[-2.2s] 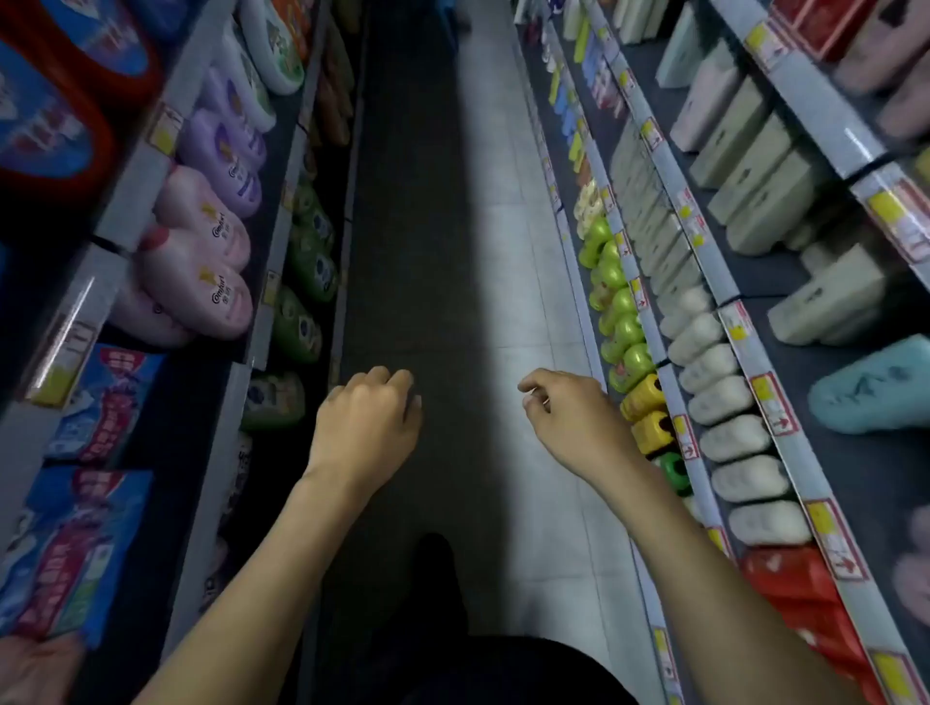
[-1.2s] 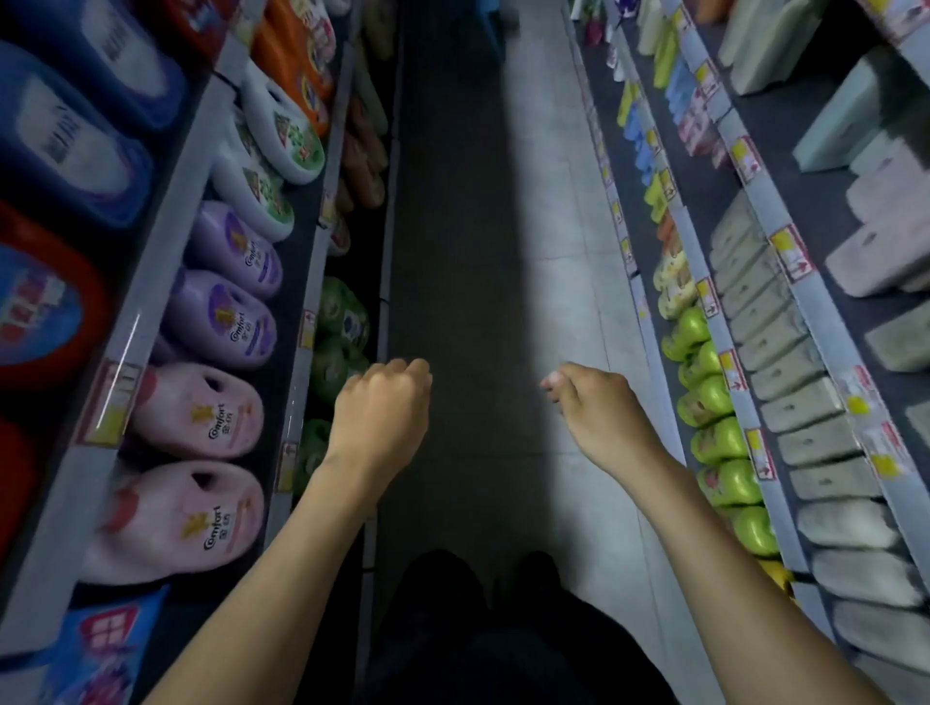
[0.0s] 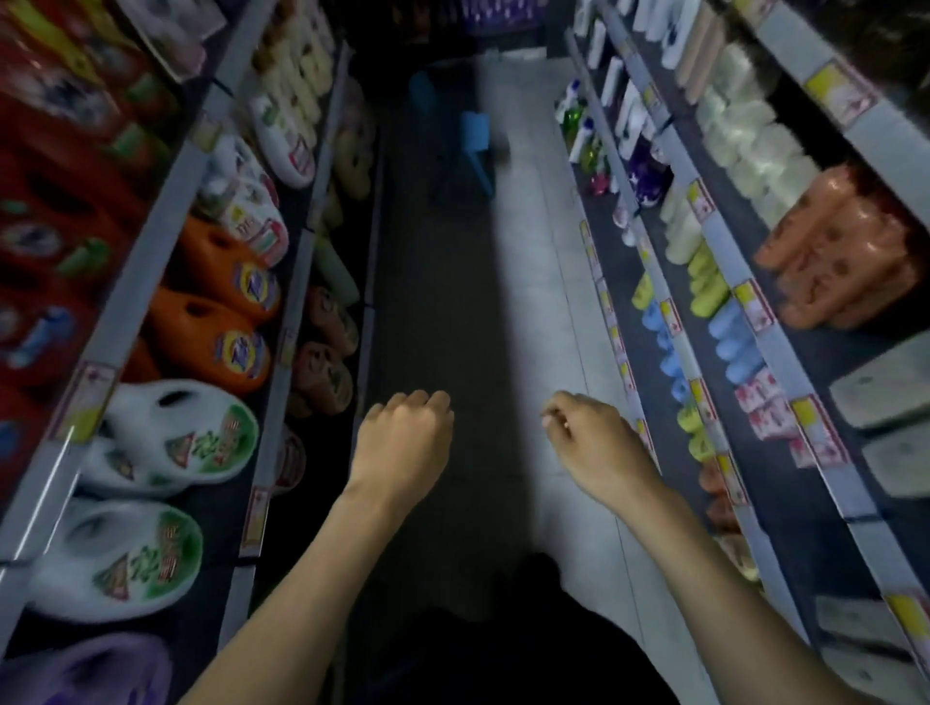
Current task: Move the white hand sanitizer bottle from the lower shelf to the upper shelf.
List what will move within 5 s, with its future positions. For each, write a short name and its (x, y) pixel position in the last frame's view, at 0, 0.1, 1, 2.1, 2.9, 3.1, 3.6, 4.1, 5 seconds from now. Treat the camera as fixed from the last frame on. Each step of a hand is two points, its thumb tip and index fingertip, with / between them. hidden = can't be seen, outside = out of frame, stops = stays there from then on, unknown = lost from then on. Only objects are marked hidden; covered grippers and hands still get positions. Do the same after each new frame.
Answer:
left hand: (443, 410)/(437, 425) (430, 365)/(429, 384) (424, 87)/(421, 88) outside outside outside outside (567, 101)/(567, 103) outside
right hand: (549, 414)/(547, 422) (540, 365)/(533, 370) (494, 78)/(490, 88) outside outside outside (587, 10)/(582, 17) (566, 116)/(566, 123) outside

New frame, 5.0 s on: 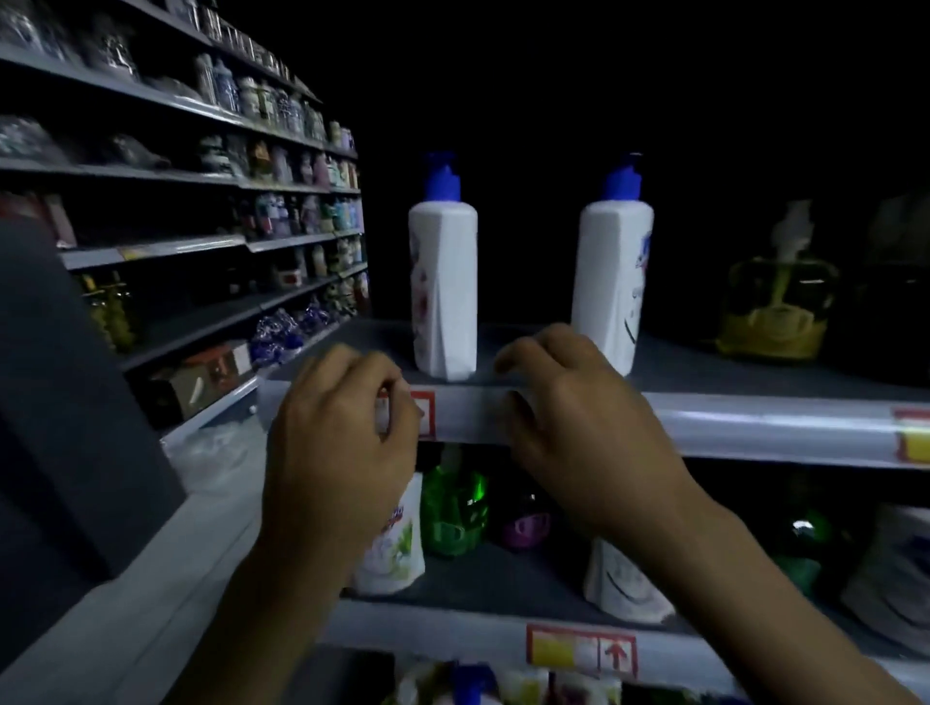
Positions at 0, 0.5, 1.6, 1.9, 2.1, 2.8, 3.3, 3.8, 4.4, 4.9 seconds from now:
white pump bottle with pink flower label: (443, 283) (443, 283) (350, 286) (342, 279) (340, 265) stops
white pump bottle with green aloe label: (612, 279) (612, 279) (612, 279) (612, 279) (612, 279) (593, 295) (542, 296) (341, 291) (319, 291) (310, 293)
left hand: (398, 389)/(395, 401) (398, 373)/(392, 403) (338, 343)/(342, 321) (332, 334)/(340, 317) (362, 278)/(364, 235) (563, 345)/(570, 317) (519, 335)/(496, 323) (316, 306)/(317, 291) (318, 335)/(334, 296) (296, 337)/(332, 312)
right hand: (507, 399)/(503, 378) (471, 394)/(491, 410) (359, 340)/(365, 325) (357, 340)/(369, 326) (423, 276)/(416, 248) (616, 373)/(621, 334) (545, 371)/(547, 333) (331, 371)/(364, 339) (306, 372)/(292, 323) (298, 379)/(294, 332)

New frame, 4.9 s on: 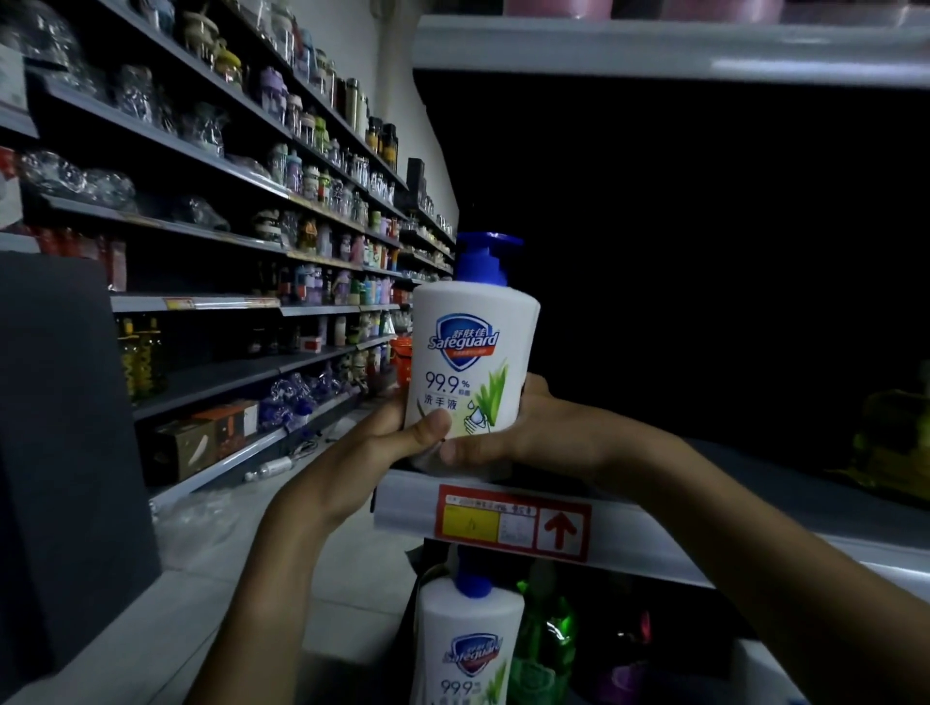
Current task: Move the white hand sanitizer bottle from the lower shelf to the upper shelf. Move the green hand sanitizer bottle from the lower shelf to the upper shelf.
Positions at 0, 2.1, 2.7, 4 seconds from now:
white pump bottle with green aloe label: (471, 371) (436, 386) stops
white pump bottle with green aloe label: hidden (787, 368) (625, 395) hidden
green clear pump bottle: (570, 643) (570, 643) (570, 643) (543, 635)
yellow clear pump bottle: hidden (574, 655) (574, 655) (468, 618)
left hand: (453, 416)/(471, 391) (711, 397)/(739, 390) (467, 408)/(416, 325) (472, 637)/(444, 566)
right hand: (438, 462)/(429, 407) (783, 418)/(827, 343) (641, 427)/(650, 379) (526, 663)/(540, 637)

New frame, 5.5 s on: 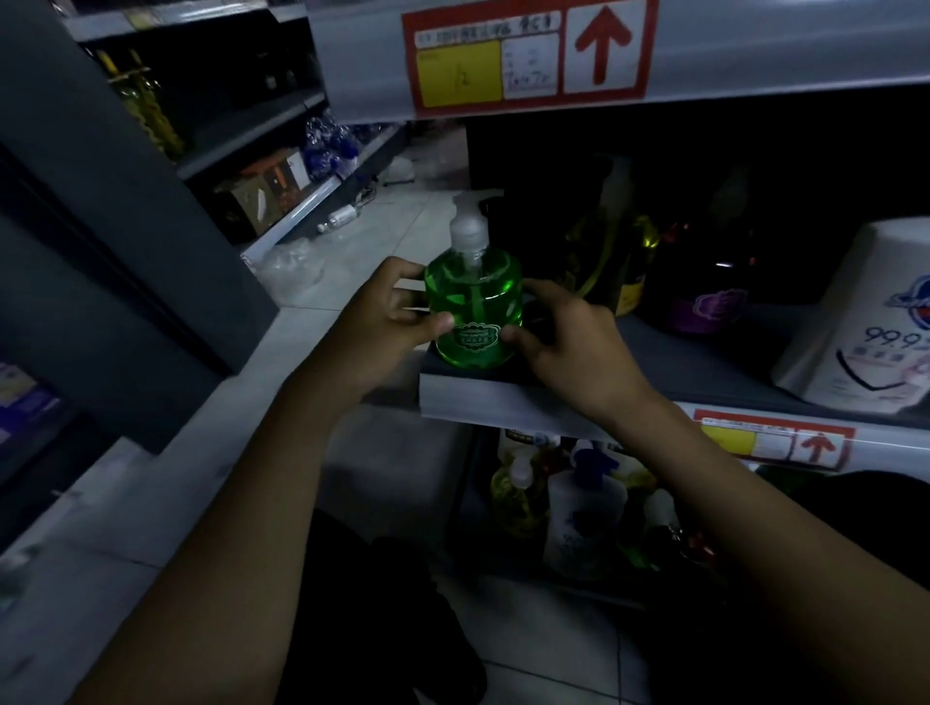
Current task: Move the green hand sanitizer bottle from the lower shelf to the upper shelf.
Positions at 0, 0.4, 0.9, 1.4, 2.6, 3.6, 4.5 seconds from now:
white pump bottle with pink flower label: (869, 320) (869, 320) (869, 320) (896, 320) outside outside outside
yellow clear pump bottle: (607, 265) (607, 265) (607, 265) (607, 265) (607, 265) (607, 265) (715, 273)
purple clear pump bottle: (706, 279) (706, 279) (706, 279) (706, 279) (706, 279) (706, 279) (807, 288)
left hand: (451, 316)/(439, 278) (446, 339)/(437, 283) (685, 301)/(703, 285) (850, 339)/(825, 298) outside (642, 278)/(666, 236) (764, 267)/(736, 270)
right hand: (504, 322)/(513, 272) (525, 330)/(516, 284) outside (926, 373)/outside outside (794, 302)/(792, 272) (788, 313)/(851, 263)

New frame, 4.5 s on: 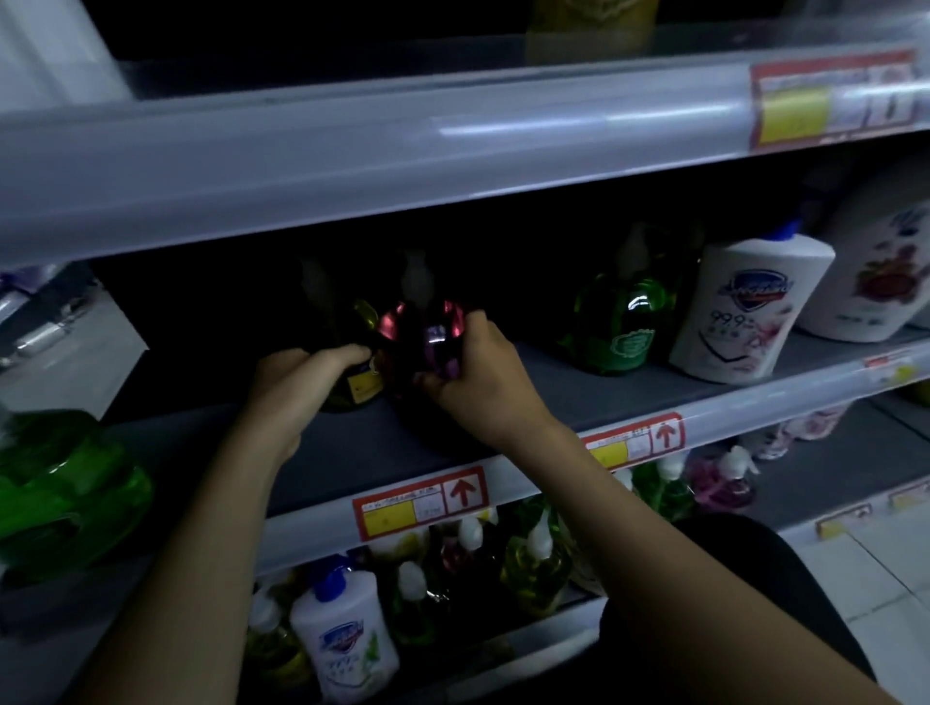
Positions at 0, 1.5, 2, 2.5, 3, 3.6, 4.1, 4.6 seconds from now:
green clear pump bottle: (61, 491) (61, 491) (61, 491) (25, 486) (21, 471) (18, 503) stops
yellow clear pump bottle: (343, 356) (402, 335) stops
purple clear pump bottle: (423, 349) hidden (499, 332) stops
green clear pump bottle: (620, 320) (484, 354) (248, 405) (148, 395) (135, 393) (127, 401) stops
left hand: (374, 343)/(360, 349) (477, 372)/(427, 301) (216, 426)/(175, 359) (79, 481)/outside (83, 482)/outside (340, 498)/(347, 519) (404, 650)/(400, 664) (377, 667)/(377, 666)
right hand: (411, 376)/(447, 320) (495, 400)/(502, 342) (253, 438)/(277, 360) (137, 431)/(160, 388) (126, 426)/(135, 409) (455, 484)/(427, 474) (426, 572)/(425, 541) (403, 589)/(411, 578)

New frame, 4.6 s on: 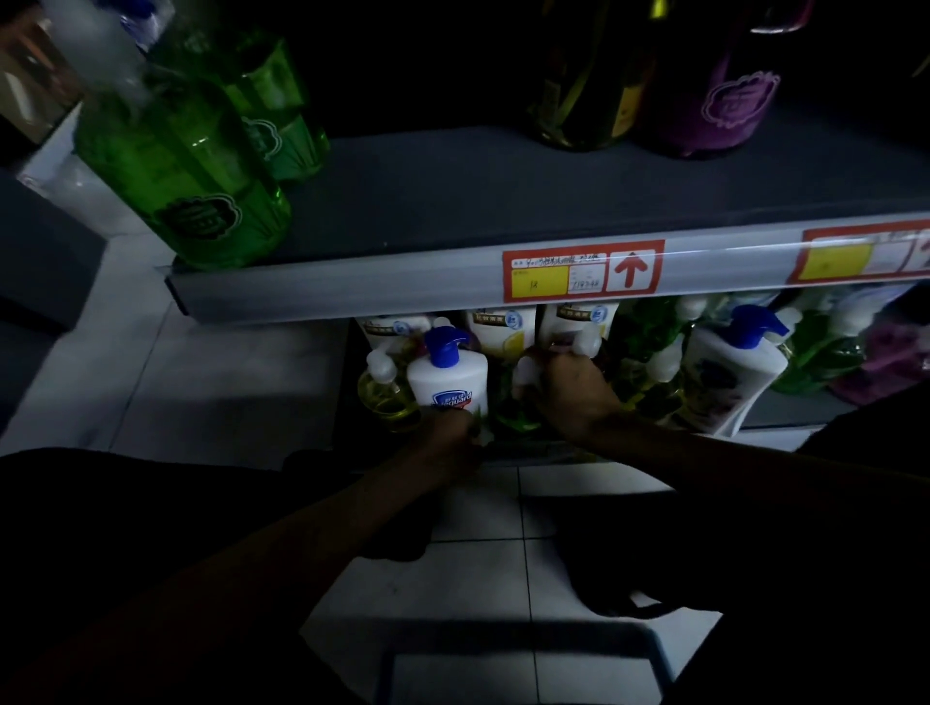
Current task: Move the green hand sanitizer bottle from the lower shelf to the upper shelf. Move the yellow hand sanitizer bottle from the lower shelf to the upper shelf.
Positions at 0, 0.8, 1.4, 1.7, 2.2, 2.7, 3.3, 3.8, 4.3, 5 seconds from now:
green clear pump bottle: (182, 174) (182, 174) (182, 174) (182, 174) (182, 174) (182, 174) (182, 174) (217, 179) (237, 213) (237, 213)
green clear pump bottle: (520, 403) (547, 365) (417, 106) (415, 107) (440, 113) (428, 138) (395, 104) (354, 93) (372, 97) (372, 97)
left hand: (481, 433)/(482, 432) (559, 396)/(565, 297) (375, 136)/(391, 90) (347, 87)/(422, 139) (372, 132)/(372, 70) (391, 183)/(371, 111) (211, 153)/(148, 78) (241, 173)/(210, 85) (663, 153)/(686, 144) outside
right hand: (516, 375)/(522, 369) (563, 162)/(559, 227) (511, 162)/(507, 58) (517, 139)/(500, 67) (487, 158)/(510, 2) (494, 174)/(491, 64) (381, 180)/(432, 63) (341, 162)/(399, 96) outside outside

